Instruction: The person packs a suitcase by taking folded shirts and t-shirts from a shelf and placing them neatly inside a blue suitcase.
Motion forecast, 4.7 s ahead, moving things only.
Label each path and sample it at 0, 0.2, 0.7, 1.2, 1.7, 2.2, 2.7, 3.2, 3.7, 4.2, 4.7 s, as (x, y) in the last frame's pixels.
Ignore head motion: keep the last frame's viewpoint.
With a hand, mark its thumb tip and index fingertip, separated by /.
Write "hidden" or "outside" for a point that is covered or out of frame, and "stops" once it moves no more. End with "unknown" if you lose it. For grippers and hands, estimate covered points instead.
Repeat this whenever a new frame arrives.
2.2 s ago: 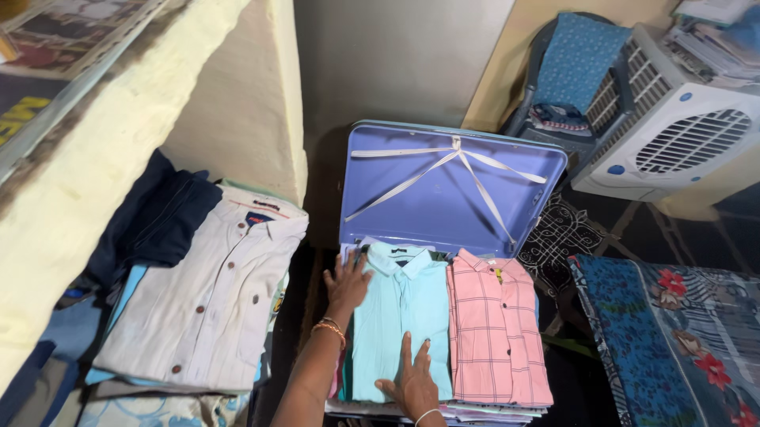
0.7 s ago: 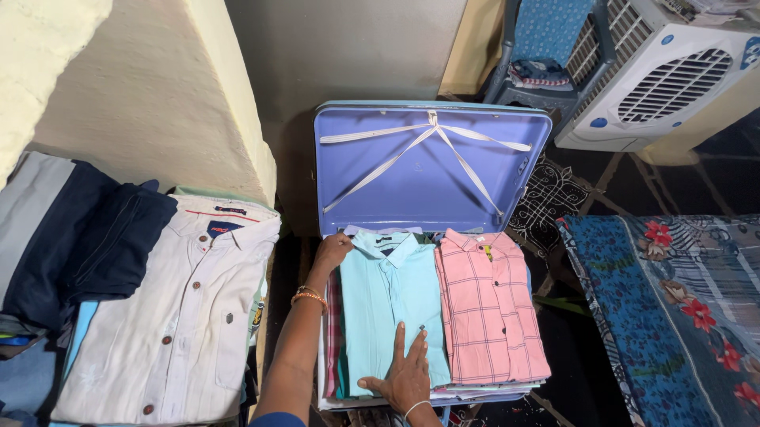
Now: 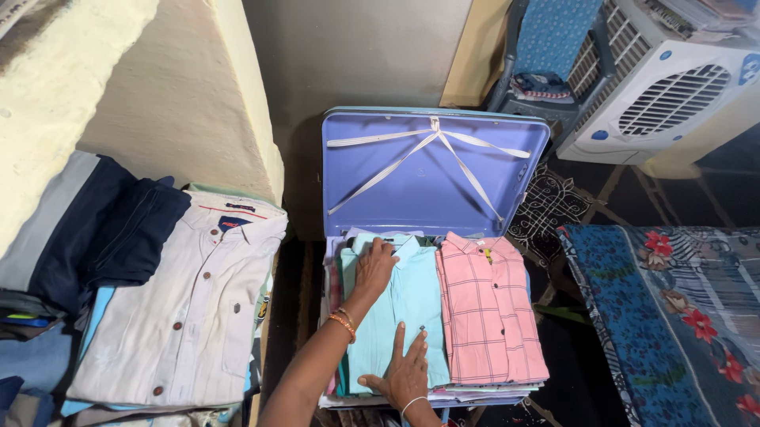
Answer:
left hand: (398, 258)/(391, 250) (404, 254)/(395, 251) (419, 248)/(405, 245) (415, 236)/(409, 222) (432, 282)/(425, 257) (336, 355)/(329, 350) (365, 394)/(345, 371) (363, 388)/(354, 377) (362, 381)/(351, 372) (350, 386)/(354, 373) (360, 360)/(356, 341)
right hand: (358, 381)/(406, 325) (359, 380)/(407, 324) (360, 380)/(408, 324) (360, 379)/(409, 323) (363, 377)/(409, 325) (363, 374)/(405, 319) (388, 397)/(388, 351) (400, 389)/(384, 360) (405, 385)/(381, 353) (399, 386)/(373, 360) (377, 393)/(382, 349)

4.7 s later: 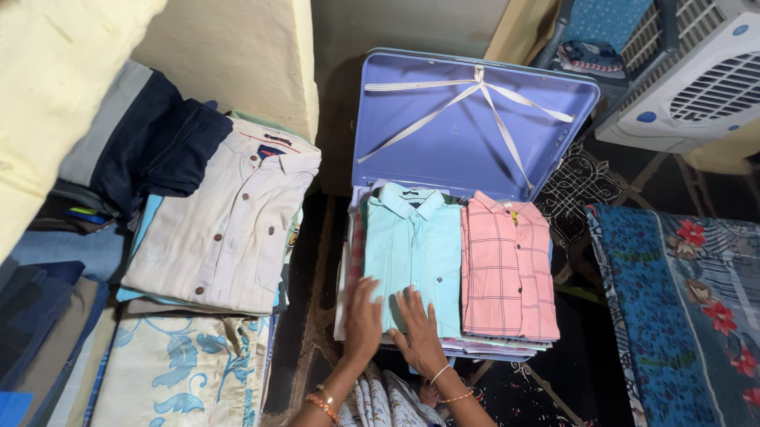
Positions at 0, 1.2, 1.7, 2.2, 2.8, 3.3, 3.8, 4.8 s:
left hand: (380, 297)/(378, 281) (421, 282)/(414, 253) (415, 235)/(413, 237) (411, 227)/(405, 225) (419, 258)/(414, 237) (419, 259)/(414, 227) (419, 264)/(411, 227) (415, 321)/(409, 288)
right hand: (392, 329)/(402, 291) (390, 329)/(412, 292) (389, 331)/(408, 291) (389, 330)/(408, 290) (391, 331)/(409, 291) (392, 327)/(411, 290) (392, 329)/(411, 291) (417, 387)/(423, 359)

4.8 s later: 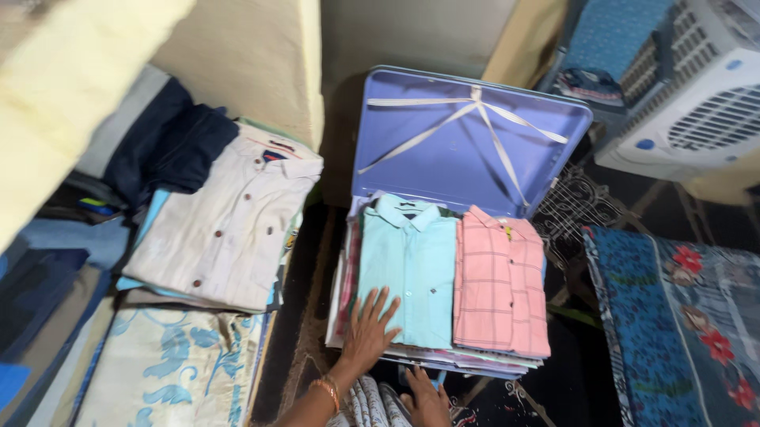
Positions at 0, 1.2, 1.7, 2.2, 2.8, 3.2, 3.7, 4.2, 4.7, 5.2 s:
white shirt with brown buttons: (226, 219) (226, 219) (254, 217) (267, 220) (333, 284) (409, 322) (508, 289) (505, 286) (465, 228) (408, 271)
left hand: (401, 328)/(397, 295) (211, 285)/(196, 277) (226, 260)/(192, 272) (298, 270)/(298, 263) (299, 292)/(313, 279) (389, 304)/(402, 309) (461, 266)/(460, 268) (477, 293)/(466, 280) (430, 239)/(419, 216) (381, 285)/(366, 282)
right hand: (402, 397)/(409, 368) (353, 337)/(347, 342) (350, 333)/(342, 337) (351, 237)/(317, 248) (386, 310)/(386, 280) (468, 375)/(463, 335) (542, 348)/(539, 331) (541, 296)/(528, 289) (502, 244)/(496, 225) (438, 296)/(450, 275)

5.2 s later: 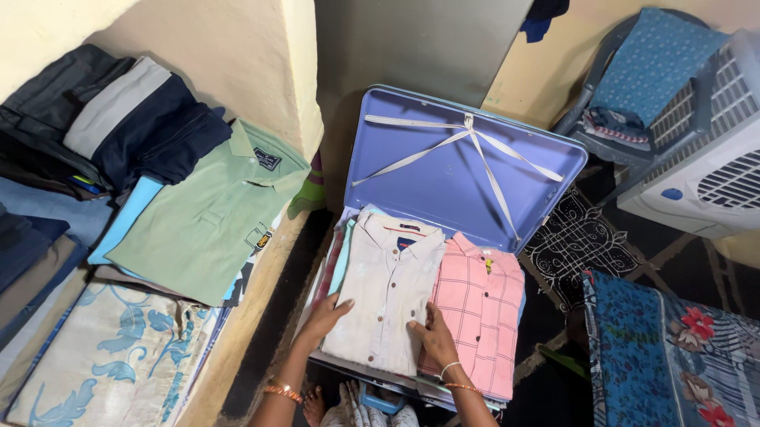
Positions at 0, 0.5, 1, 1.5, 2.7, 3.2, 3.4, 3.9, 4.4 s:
left hand: (353, 302)/(341, 296) (349, 282)/(342, 286) (350, 265)/(343, 262) (419, 317)/(425, 293) (402, 365)/(403, 338) (328, 335)/(322, 326) (341, 310)/(335, 302) (352, 265)/(348, 264) (402, 295)/(400, 264)
right hand: (410, 322)/(427, 302) (427, 308)/(431, 303) (425, 294)/(433, 294) (414, 349)/(418, 362) (414, 378)/(410, 378) (415, 375)/(416, 382) (415, 364)/(418, 375) (375, 366)/(383, 352) (341, 346)/(366, 310)

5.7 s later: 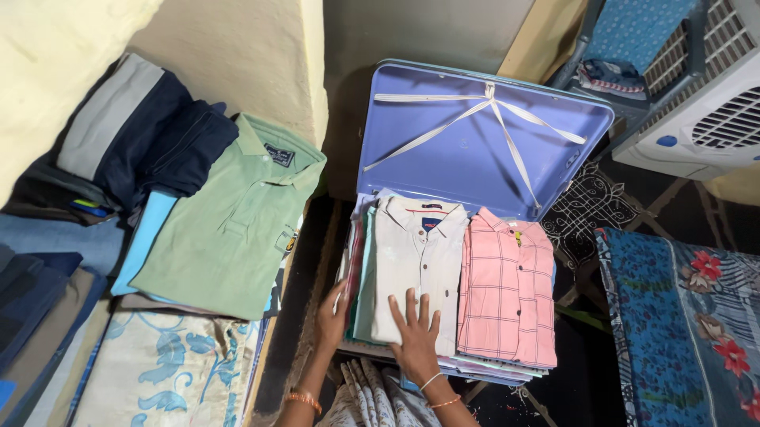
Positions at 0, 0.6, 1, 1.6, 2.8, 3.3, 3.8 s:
light green polo t-shirt: (232, 225) (232, 225) (232, 225) (251, 229) (399, 327) (512, 298) (508, 310)
left hand: (346, 296)/(346, 281) (311, 301)/(299, 282) (229, 319)/(203, 306) (249, 279)/(246, 277) (365, 286)/(383, 278) (467, 249)/(482, 257) (473, 296)/(473, 296)
right hand: (388, 343)/(391, 297) (382, 350)/(396, 303) (350, 326)/(346, 306) (322, 298)/(298, 303) (435, 358)/(426, 328) (547, 374)/(541, 351) (542, 357)/(530, 352)

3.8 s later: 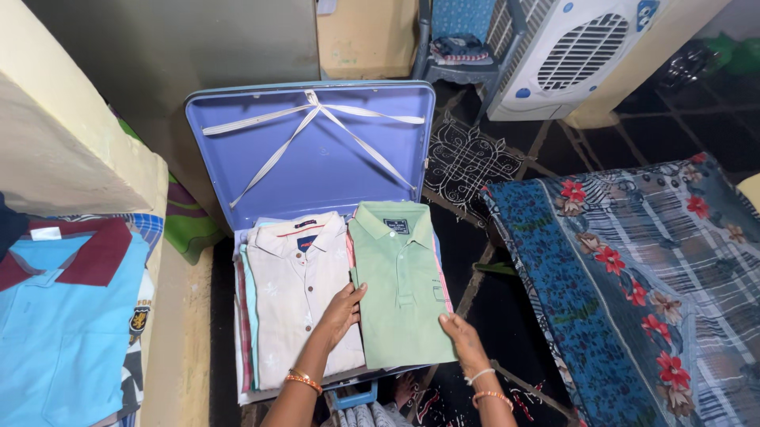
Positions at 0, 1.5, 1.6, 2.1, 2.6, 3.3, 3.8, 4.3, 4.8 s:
light green polo t-shirt: (400, 286) (398, 287) (396, 285) (398, 282) (400, 284) (399, 270) (408, 218) (401, 274) (401, 276)
left hand: (363, 285)/(369, 283) (393, 222)/(394, 211) (357, 220)/(343, 213) (371, 335)/(366, 333) (375, 342)/(368, 346) (378, 286)/(383, 284) (386, 240)/(379, 221) (388, 308)/(383, 302) (385, 335)/(379, 341)
right hand: (441, 318)/(434, 317) (414, 256)/(422, 223) (413, 254)/(415, 228) (459, 321)/(453, 323) (441, 312)/(439, 319) (427, 265)/(419, 262) (448, 224)/(443, 206) (440, 292)/(440, 287) (446, 308)/(449, 303)

